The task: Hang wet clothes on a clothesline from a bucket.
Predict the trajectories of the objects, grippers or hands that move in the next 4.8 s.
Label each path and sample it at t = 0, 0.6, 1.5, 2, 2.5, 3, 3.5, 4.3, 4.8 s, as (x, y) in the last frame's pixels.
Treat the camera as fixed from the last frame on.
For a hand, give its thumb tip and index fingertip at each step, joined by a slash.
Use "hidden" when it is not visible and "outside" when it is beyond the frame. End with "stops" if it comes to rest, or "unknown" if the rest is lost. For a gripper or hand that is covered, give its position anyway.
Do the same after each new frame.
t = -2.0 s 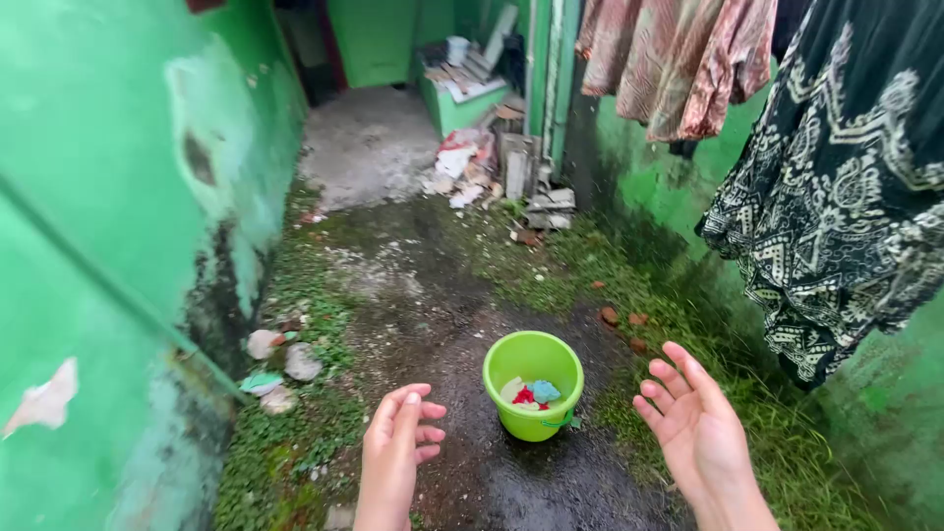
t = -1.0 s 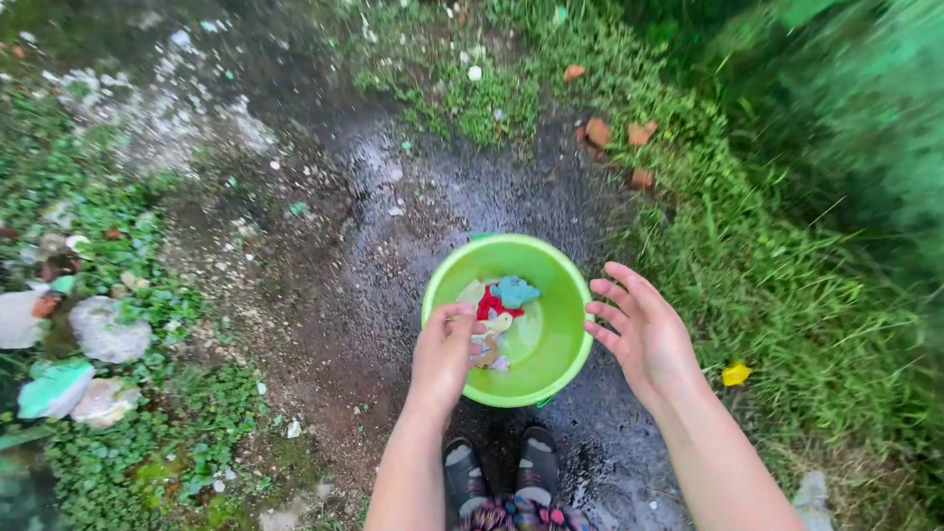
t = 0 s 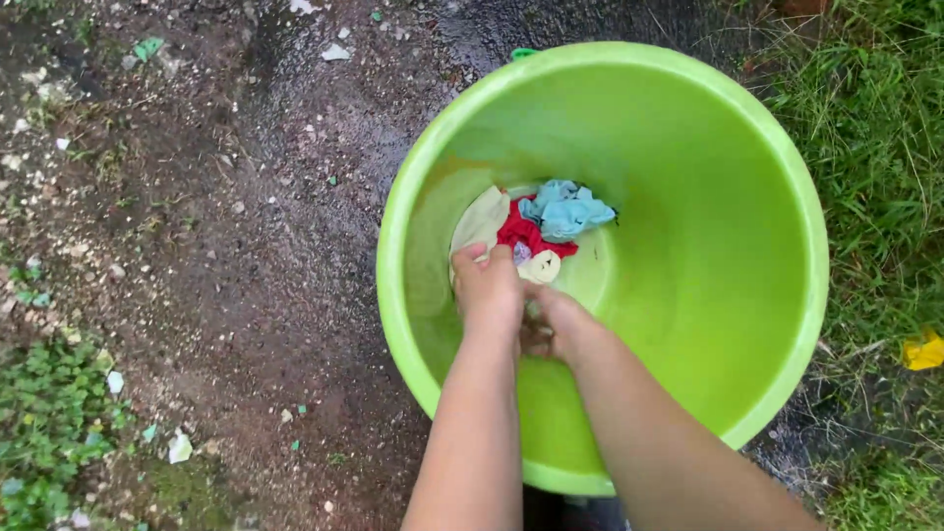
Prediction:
fish-print shorts with tan cuffs: (534, 332) (630, 431) (705, 431) (543, 365) (554, 393) (667, 485) (816, 461) hidden hidden
pale yellow undershirt: (487, 229) (487, 229) (487, 229) (487, 229) (570, 308) (625, 384) (769, 391) hidden hidden
left hand: (502, 250)/(479, 247) (578, 335)/(551, 339) (738, 414)/(712, 399) (578, 348)/(533, 335) (593, 353)/(541, 362) (640, 398)/(558, 332) (789, 409)/(751, 325) unknown
right hand: (520, 287)/(515, 305) (721, 430)/(695, 416) (718, 392)/(693, 392) (549, 334)/(529, 323) (597, 295)/(577, 299) (680, 390)/(666, 344) (772, 327)/(725, 347) outside unknown

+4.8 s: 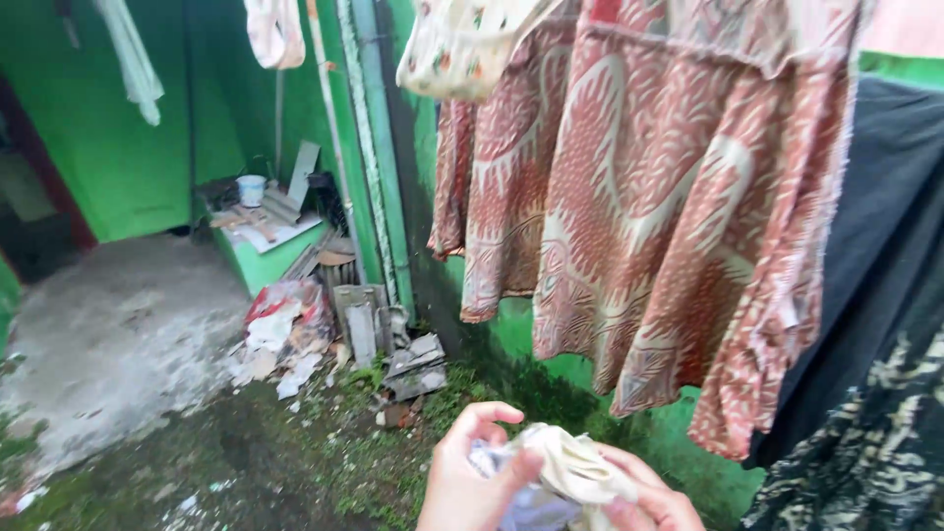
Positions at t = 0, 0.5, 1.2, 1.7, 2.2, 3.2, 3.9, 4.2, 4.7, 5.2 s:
fish-print shorts with tan cuffs: (524, 499) (711, 508) outside hidden hidden hidden hidden hidden hidden hidden
pale yellow undershirt: (578, 469) outside hidden hidden hidden hidden hidden hidden hidden hidden
left hand: (540, 457)/(515, 418) (708, 439)/(705, 431) outside unknown

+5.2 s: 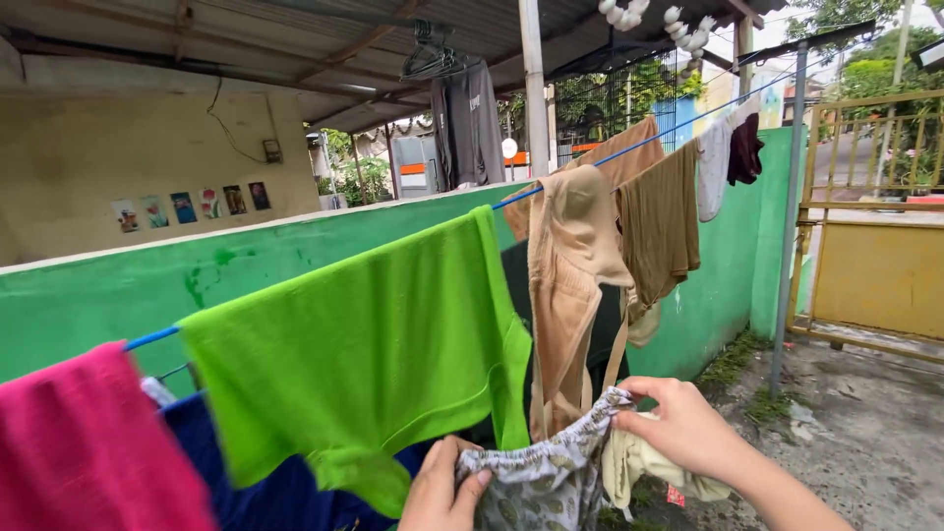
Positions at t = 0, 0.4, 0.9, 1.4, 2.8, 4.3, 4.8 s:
fish-print shorts with tan cuffs: (540, 484) (621, 443) (701, 353) (686, 291) (606, 249) (608, 308) (595, 354)
pale yellow undershirt: (649, 466) (722, 435) (801, 348) (785, 276) (701, 205) (745, 285) (695, 265)
left hand: (483, 472)/(472, 451) (562, 441)/(552, 423) (640, 350)/(636, 347) (623, 285)/(615, 281) (641, 127)/(626, 119) (628, 162)/(626, 174) (628, 297)/(595, 279)
right hand: (613, 419)/(614, 409) (688, 385)/(689, 375) (770, 314)/(771, 309) (763, 251)/(757, 246) (684, 167)/(663, 171) (727, 278)/(685, 282) (670, 276)/(640, 259)

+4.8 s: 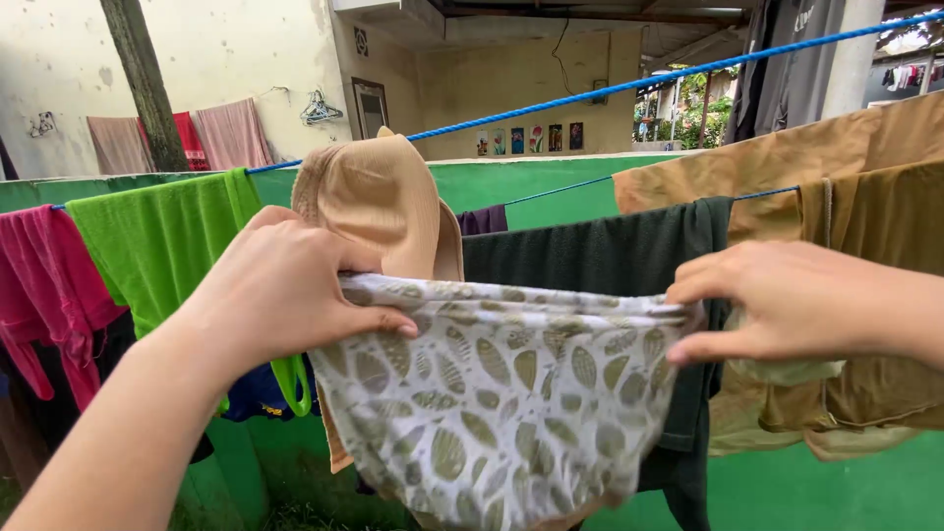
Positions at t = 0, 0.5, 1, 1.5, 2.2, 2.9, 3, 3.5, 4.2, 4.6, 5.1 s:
fish-print shorts with tan cuffs: (499, 401) (544, 250) (560, 243) (663, 273) (579, 297) (575, 226) (556, 235) stops
pale yellow undershirt: (782, 366) (755, 181) (768, 167) (920, 139) (887, 186) (789, 200) (746, 242) (696, 485) hidden hidden outside
left hand: (404, 335)/(377, 298) (403, 143)/(385, 95) (478, 166)/(479, 130) (485, 171)/(472, 203) (492, 180)/(489, 176) (638, 296)/(581, 220) (668, 328)/(602, 248) (691, 457)/(658, 419) outside outside outside
right hand: (677, 359)/(671, 313) (750, 74)/(759, 33) (737, 113)/(706, 120) (826, 133)/(805, 125) (761, 137)/(793, 166) (827, 50)/(813, 62) (832, 104)/(815, 102) (734, 433)/(651, 411) (583, 509)/outside (569, 502)/outside (603, 435)/(576, 477)

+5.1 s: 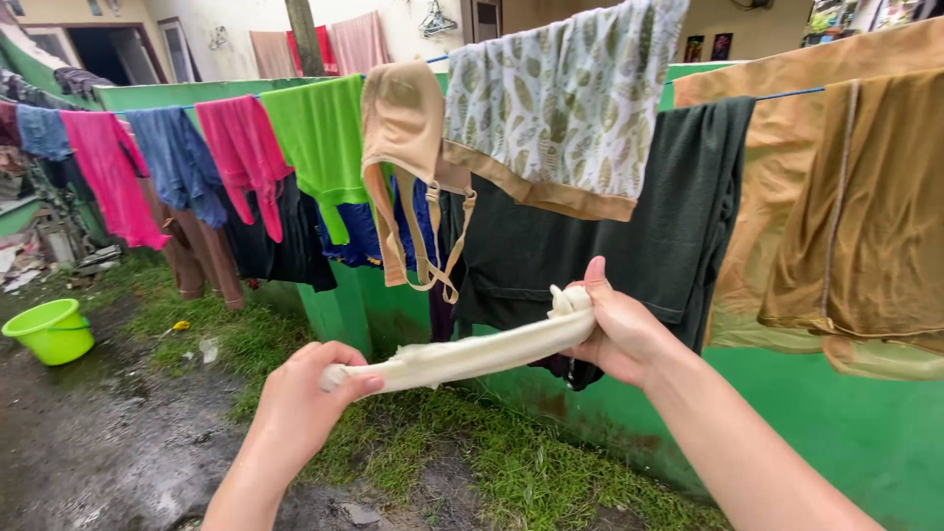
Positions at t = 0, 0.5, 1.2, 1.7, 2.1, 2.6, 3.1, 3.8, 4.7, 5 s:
pale yellow undershirt: (472, 354) (503, 443) (483, 369) (701, 250) outside (765, 37) (790, 77) (848, 83) outside outside
left hand: (378, 367)/(356, 366) (442, 382)/(429, 369) (449, 301)/(442, 259) (586, 146)/(556, 132) outside outside outside (702, 23)/(672, 50) outside/(742, 38) outside
right hand: (585, 269)/(560, 297) (455, 287)/(429, 334) (567, 316)/(574, 315) (904, 132)/(851, 106) outside outside outside outside/(932, 0) outside outside

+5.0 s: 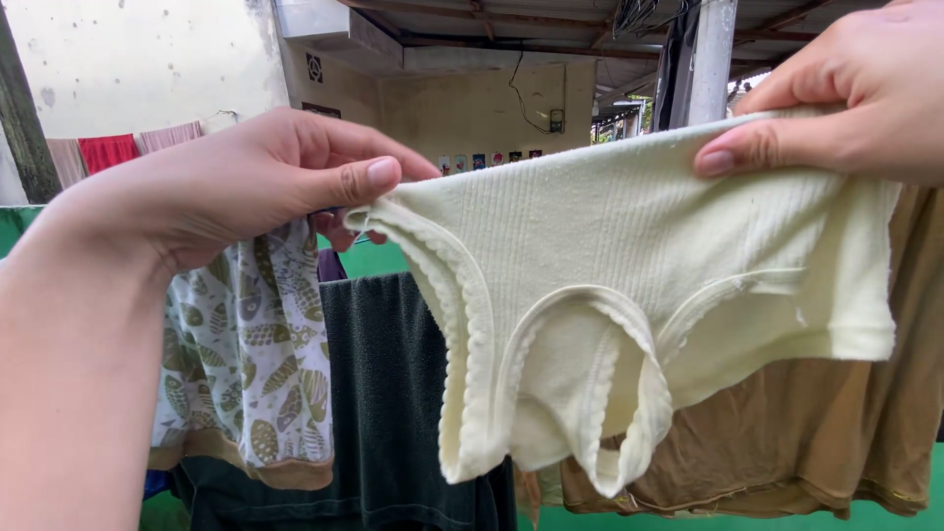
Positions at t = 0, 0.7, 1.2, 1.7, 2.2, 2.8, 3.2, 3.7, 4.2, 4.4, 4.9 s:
pale yellow undershirt: (612, 280) (573, 280) (616, 246) hidden hidden hidden hidden hidden hidden hidden hidden
left hand: (398, 180)/(425, 195) (396, 221)/(394, 241) (368, 387)/(313, 303) outside unknown
right hand: (724, 174)/(729, 155) (649, 179)/(664, 168) (630, 266)/(635, 192) outside outside outside outside outside outside outside outside

